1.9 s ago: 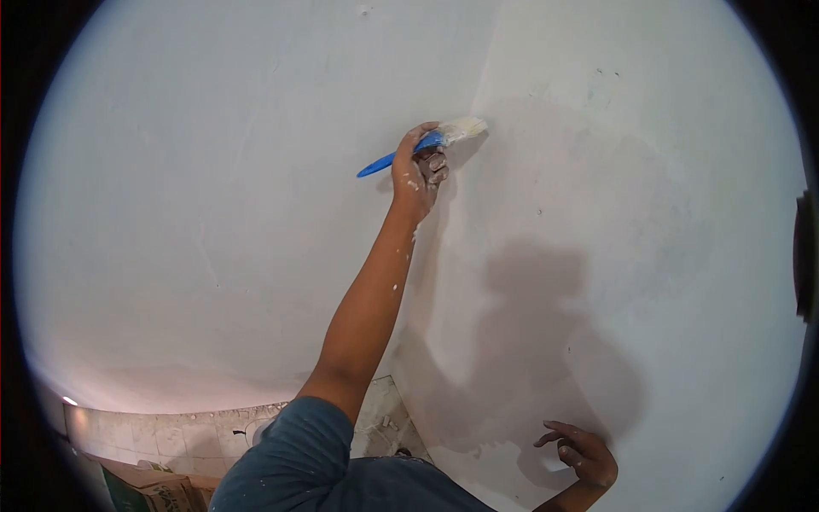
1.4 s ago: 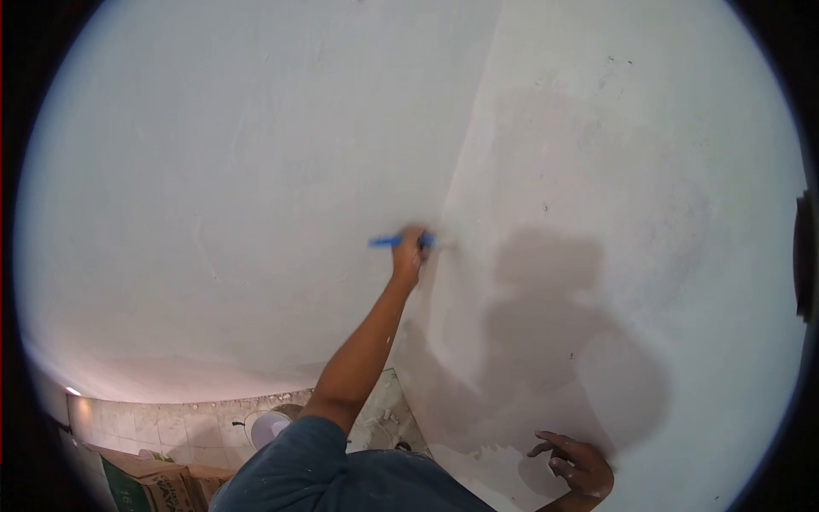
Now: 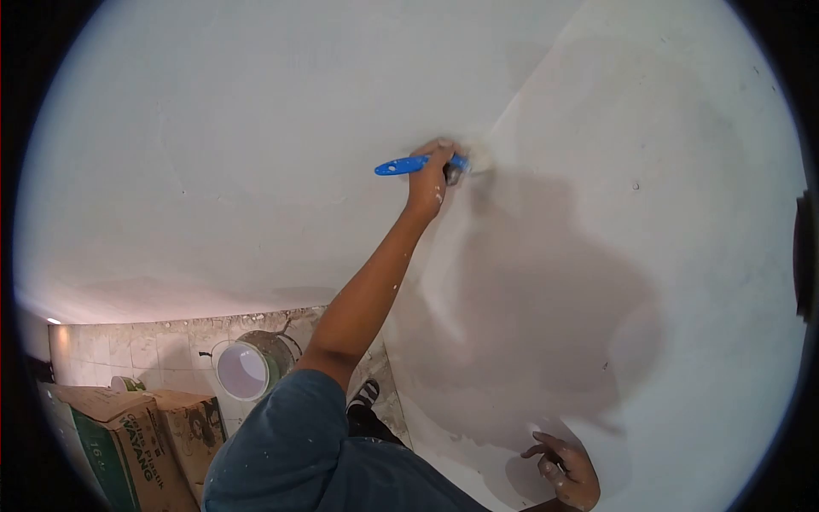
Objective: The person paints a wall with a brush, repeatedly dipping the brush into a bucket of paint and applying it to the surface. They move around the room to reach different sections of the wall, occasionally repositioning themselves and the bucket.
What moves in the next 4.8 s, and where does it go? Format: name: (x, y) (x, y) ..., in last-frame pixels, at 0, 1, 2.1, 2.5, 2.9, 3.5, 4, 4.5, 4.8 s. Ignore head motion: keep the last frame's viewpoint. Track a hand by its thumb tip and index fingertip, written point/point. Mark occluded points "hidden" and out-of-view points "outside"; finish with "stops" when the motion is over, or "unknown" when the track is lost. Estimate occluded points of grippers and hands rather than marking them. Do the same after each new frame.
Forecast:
paintbrush with blue handle: (440, 163) (413, 270) (405, 253) (413, 232) (436, 171) (425, 202) (433, 265) (440, 276) (541, 23)
left hand: (448, 157)/(453, 169) (425, 255)/(429, 263) (413, 240)/(418, 247) (415, 221)/(421, 232) (443, 171)/(449, 181) (432, 194)/(438, 202) (439, 258)/(442, 265) (450, 256)/(454, 270) (552, 32)/(557, 49)

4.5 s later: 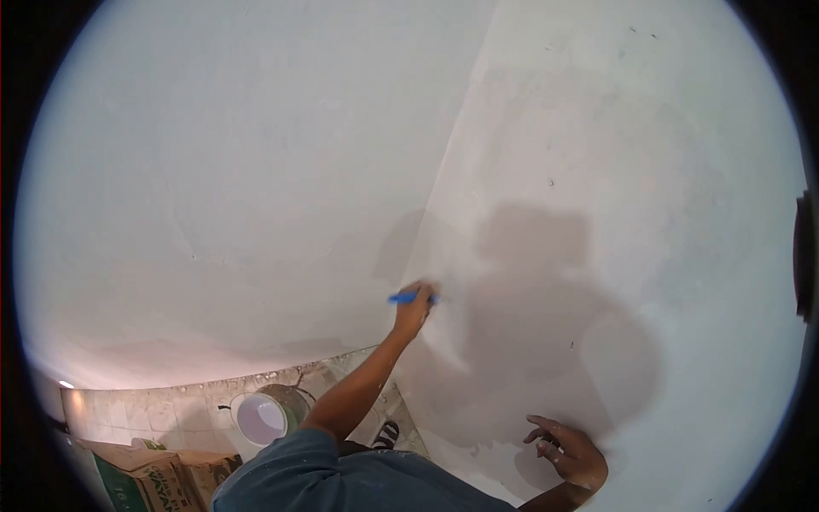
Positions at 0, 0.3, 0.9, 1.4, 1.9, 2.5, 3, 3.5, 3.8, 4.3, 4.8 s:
paintbrush with blue handle: (422, 298) (445, 73) (468, 34) (460, 227) (420, 291) (417, 208) (444, 163) (454, 83) (466, 50) (479, 181) (417, 256)
left hand: (428, 280)/(433, 292) (454, 78)/(462, 89) (484, 41)/(490, 50) (470, 219)/(479, 233) (431, 270)/(435, 281) (424, 185)/(428, 193) (455, 147)/(461, 155) (460, 69)/(468, 76) (474, 45)/(477, 50) (489, 166)/(492, 177) (426, 253)/(430, 266)

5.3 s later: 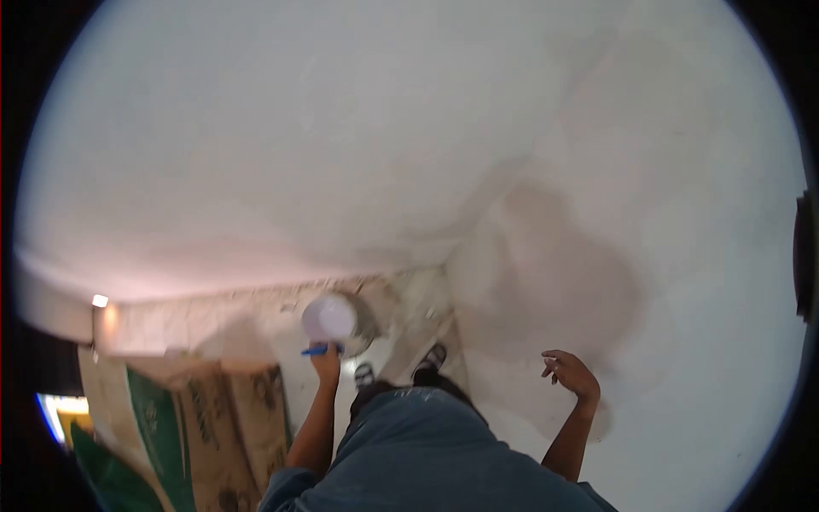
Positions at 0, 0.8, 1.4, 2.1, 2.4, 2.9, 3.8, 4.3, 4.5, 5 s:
paintbrush with blue handle: (325, 349) (316, 314) (322, 309) (312, 308) (291, 310) (292, 274) (401, 179) (518, 17) outside (509, 53)
left hand: (333, 342)/(328, 345) (320, 312)/(317, 312) (329, 307)/(327, 309) (302, 308)/(308, 308) (273, 313)/(284, 312) (280, 269)/(289, 270) (398, 162)/(399, 173) (531, 5)/(538, 11) outside (530, 42)/(529, 47)
right hand: (548, 363)/(545, 358) (457, 447)/(455, 449) (451, 447)/(449, 448) (444, 441)/(442, 441) (439, 440)/(436, 440) (437, 436)/(434, 434) (516, 387)/(512, 376) (592, 355)/(590, 333) (605, 372)/(603, 346) (590, 372)/(585, 347)

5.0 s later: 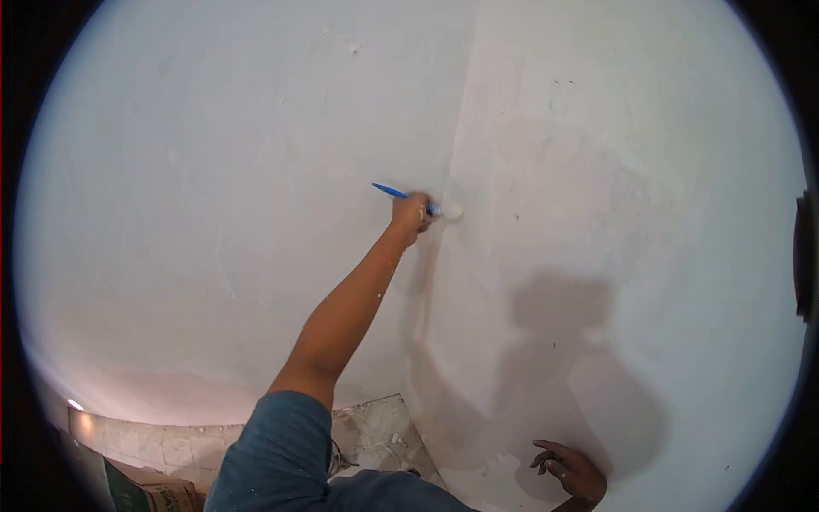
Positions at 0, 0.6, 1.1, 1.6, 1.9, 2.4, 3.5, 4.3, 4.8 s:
paintbrush with blue handle: (418, 204) (435, 230) (462, 240) (499, 109) (447, 256) (424, 197) (473, 132) (455, 291) (501, 324)
left hand: (435, 187)/(435, 192) (450, 205)/(451, 214) (471, 221)/(475, 234) (507, 98)/(515, 109) (460, 236)/(463, 243) (433, 185)/(437, 189) (481, 120)/(485, 129) (469, 271)/(473, 278) (515, 324)/(513, 334)

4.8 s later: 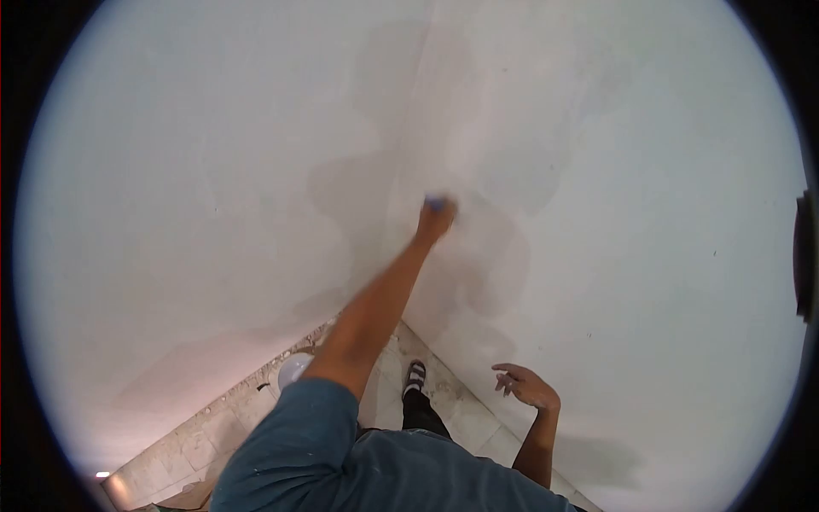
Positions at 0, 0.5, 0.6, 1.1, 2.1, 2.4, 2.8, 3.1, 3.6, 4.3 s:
paintbrush with blue handle: (440, 205) (325, 446) (279, 460) (290, 385) (277, 400) (297, 403) (328, 324) (395, 267) (387, 237) (403, 279)
left hand: (453, 203)/(453, 213) (315, 445)/(311, 450) (279, 451)/(280, 458) (288, 380)/(288, 383) (264, 408)/(271, 403) (286, 405)/(291, 400) (327, 324)/(328, 321) (392, 265)/(390, 262) (393, 235)/(392, 238) (407, 271)/(404, 275)
right hand: (502, 377)/(496, 370) (460, 500)/(459, 502) (451, 511)/(451, 511) (474, 491)/(471, 489) (484, 477)/(481, 477) (471, 461)/(469, 462) (465, 425)/(461, 425) (478, 399)/(473, 400) (493, 387)/(489, 389) (496, 377)/(491, 378)

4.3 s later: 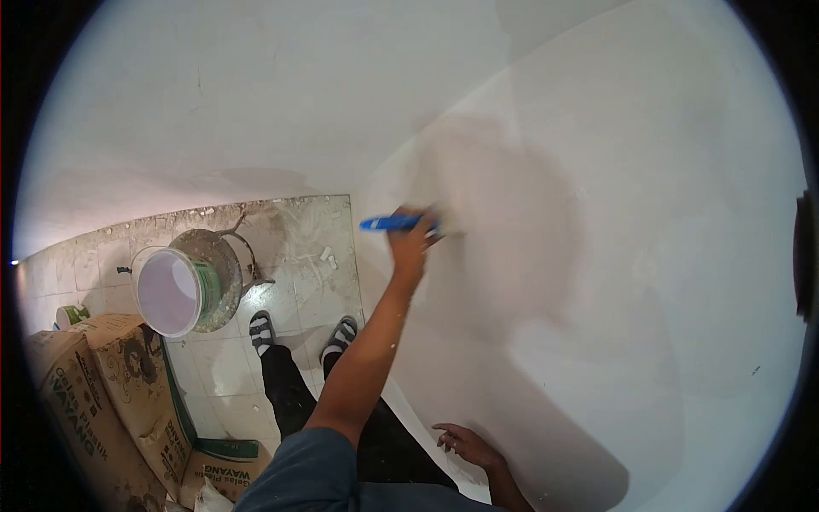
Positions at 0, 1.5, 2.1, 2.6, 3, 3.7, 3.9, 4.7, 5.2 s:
paintbrush with blue handle: (416, 223) (448, 79) (481, 56) (402, 162) (400, 159) (383, 221) (429, 160) (481, 213) (614, 239)
left hand: (432, 214)/(422, 216) (466, 72)/(460, 74) (491, 67)/(480, 70) (412, 153)/(409, 161) (412, 149)/(408, 154) (399, 208)/(395, 213) (444, 158)/(436, 167) (489, 207)/(472, 217) (611, 238)/(596, 241)
right hand: (443, 438)/(435, 430) (449, 433)/(439, 422) (444, 449)/(433, 437) (435, 454)/(424, 442) (429, 452)/(420, 439) (431, 470)/(422, 453) (438, 477)/(429, 460) (448, 482)/(436, 465) (457, 495)/(446, 479)

